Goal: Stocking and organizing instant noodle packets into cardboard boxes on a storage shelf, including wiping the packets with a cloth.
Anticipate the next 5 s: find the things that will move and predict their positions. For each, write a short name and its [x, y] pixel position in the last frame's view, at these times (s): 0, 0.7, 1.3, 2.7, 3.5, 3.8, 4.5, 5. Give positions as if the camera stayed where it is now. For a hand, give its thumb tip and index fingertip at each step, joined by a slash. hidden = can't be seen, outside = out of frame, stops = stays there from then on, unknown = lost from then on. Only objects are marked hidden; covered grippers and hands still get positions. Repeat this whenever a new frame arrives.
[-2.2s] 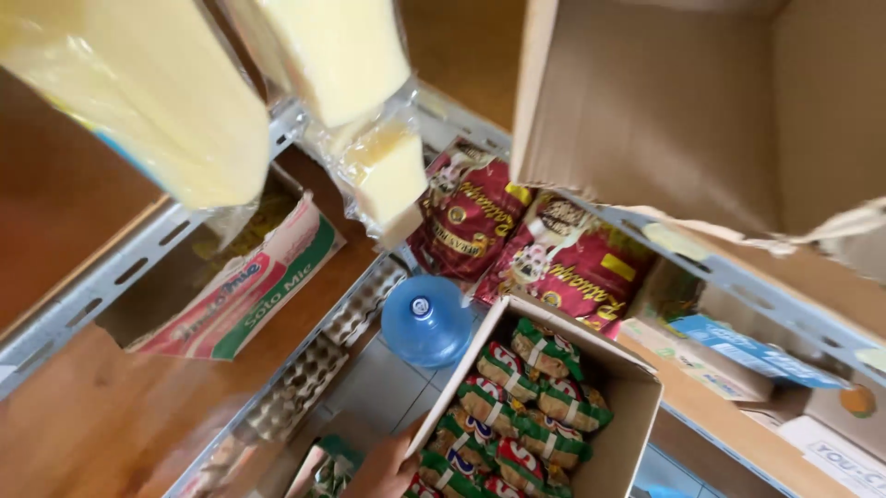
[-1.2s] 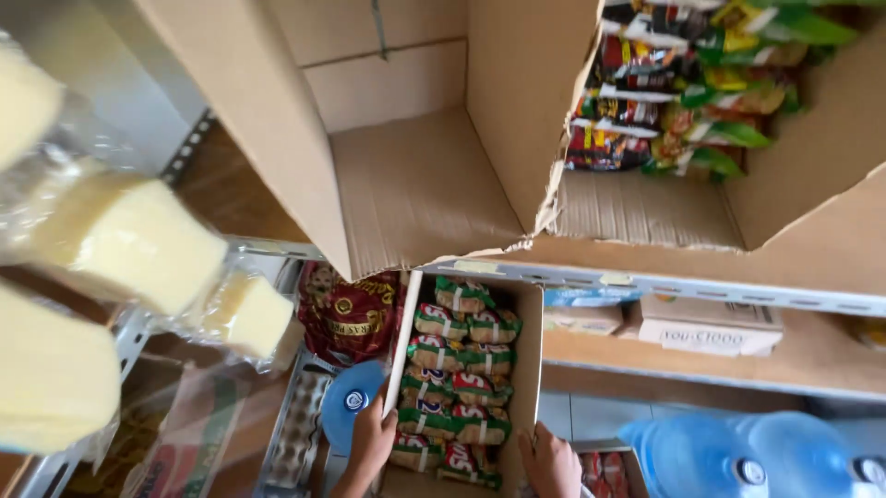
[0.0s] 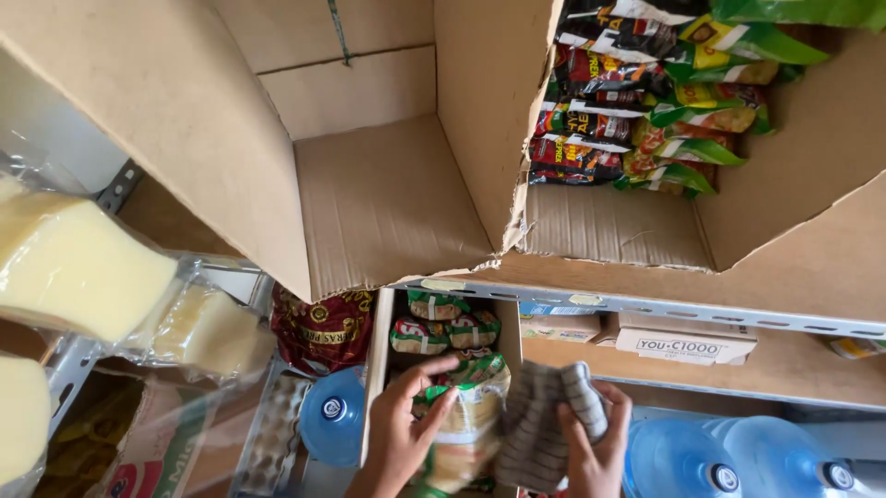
grey striped cloth: [551, 422] [468, 430] [534, 409] [501, 446] [515, 372] [439, 429] [432, 424] [439, 429]
green and red Suksess noodle packet: [464, 422] [487, 370] [480, 399] [476, 384] [465, 415] [452, 370] [451, 365] [448, 375]
left hand: [452, 390]/[449, 373] [434, 395]/[440, 391] [423, 408]/[427, 409] [410, 364]/[446, 364] [449, 396]/[467, 362] [426, 388]/[455, 363] [430, 467]/[456, 438] [391, 399]/[426, 377]
right hand: [558, 413]/[577, 387] [500, 443]/[501, 419] [541, 389]/[539, 366] [483, 439]/[500, 422] [500, 386]/[512, 356] [435, 448]/[441, 425] [438, 440]/[435, 413] [428, 447]/[419, 431]

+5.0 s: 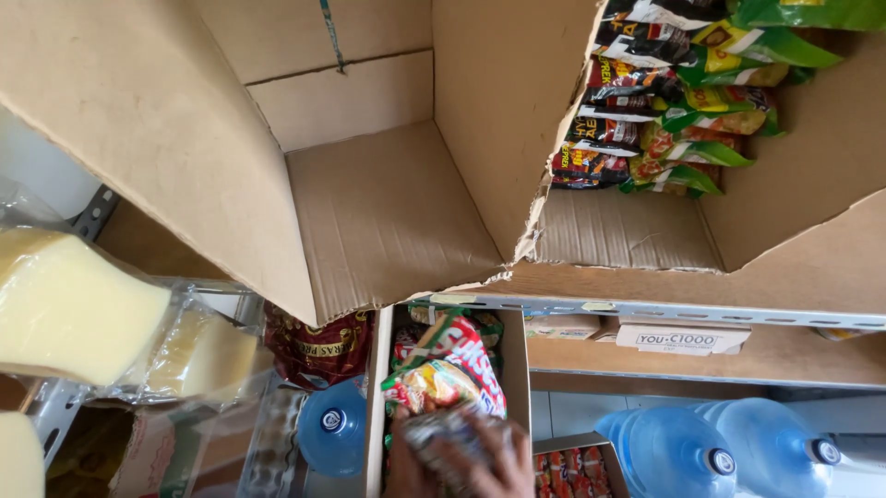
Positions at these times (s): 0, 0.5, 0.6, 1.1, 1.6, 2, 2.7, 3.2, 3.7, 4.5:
grey striped cloth: [450, 445] [561, 399] [558, 405] [532, 414] [556, 401] [455, 443] [481, 430] [502, 411] [520, 442] [545, 485]
green and red Suksess noodle packet: [450, 380] [487, 422] [482, 437] [477, 421] [468, 411] [461, 403] [464, 389] [483, 414] [479, 450] [480, 430]
left hand: [394, 411]/[427, 384] [365, 407]/[435, 360] [433, 408]/[446, 382] [462, 466]/[464, 432] unknown
right hand: [439, 464]/[430, 449] [547, 451]/[560, 387] [539, 448]/[553, 385] [510, 428]/[523, 403] [533, 418]/[545, 377] [434, 466]/[439, 436] [478, 450]/[476, 426] [494, 431]/[498, 404] [586, 446]/[566, 433] [473, 496]/[470, 471]

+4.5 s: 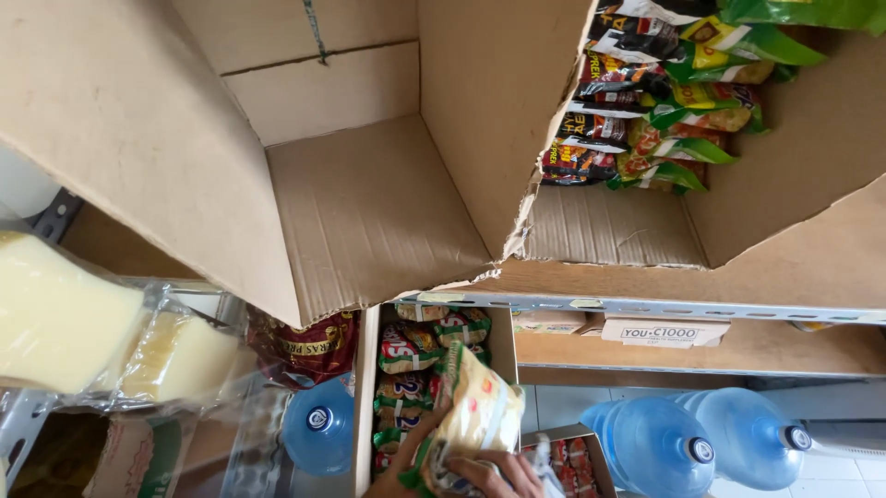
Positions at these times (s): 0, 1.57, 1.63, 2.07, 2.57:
grey striped cloth: [533, 473] [500, 423] [528, 405] [572, 457] [591, 450]
green and red Suksess noodle packet: [468, 422] hidden hidden [516, 415] [486, 398]
right hand: [463, 488]/[459, 463] [489, 424]/[496, 410] [508, 415]/[515, 389] [548, 455]/[541, 402] [582, 448]/[607, 420]

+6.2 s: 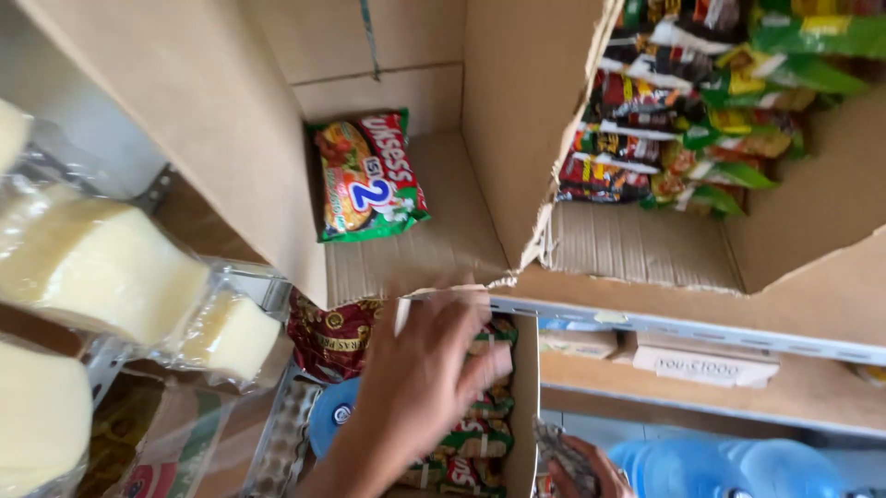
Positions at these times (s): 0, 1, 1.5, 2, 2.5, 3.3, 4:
grey striped cloth: [565, 463] [591, 447] [510, 424] [511, 433] [506, 425] [568, 494] [570, 466]
green and red Suksess noodle packet: hidden [460, 354] [514, 393] [523, 408] [503, 406] [493, 432] [483, 437]
left hand: [507, 356]/[477, 308] [473, 369]/[450, 372] [495, 404]/[487, 408] [484, 404]/[486, 406] [466, 389]/[471, 393] [428, 361]/[443, 367] [415, 380]/[427, 370]
right hand: [557, 494]/[572, 467] [586, 451]/[597, 431] [494, 438]/[514, 411] [497, 452]/[511, 425] [491, 443]/[504, 408] [566, 469]/[549, 454] [560, 463]/[563, 456]

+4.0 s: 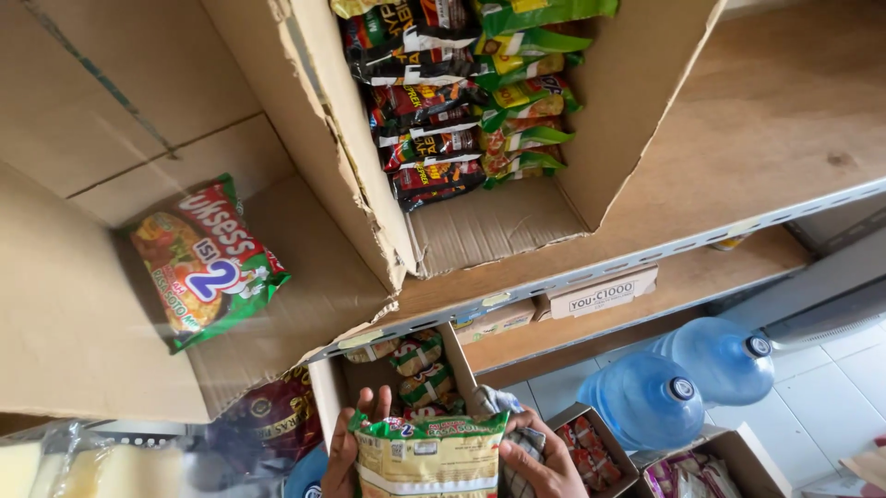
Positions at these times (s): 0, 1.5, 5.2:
grey striped cloth: [515, 443] [426, 478] [469, 442]
green and red Suksess noodle packet: [429, 459] [439, 417] [368, 448]
left hand: [347, 438]/[356, 422] [409, 446]/[412, 430] unknown
right hand: [506, 445]/[507, 436] [440, 482]/[438, 467] [452, 447]/[442, 406]

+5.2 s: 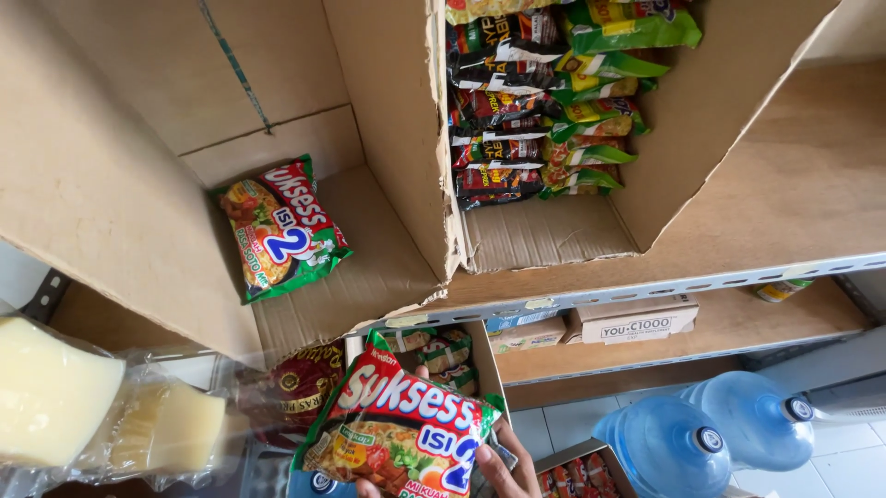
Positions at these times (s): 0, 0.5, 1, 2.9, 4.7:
grey striped cloth: [498, 445] [547, 445] [523, 421] [575, 421] [528, 401]
green and red Suksess noodle packet: [401, 432] [450, 447] [495, 464] [477, 417] [455, 394]
right hand: [483, 445]/[474, 407] [529, 469]/[536, 451] [519, 446]/[510, 420] [558, 429]/[551, 396] [517, 400]/[488, 353]

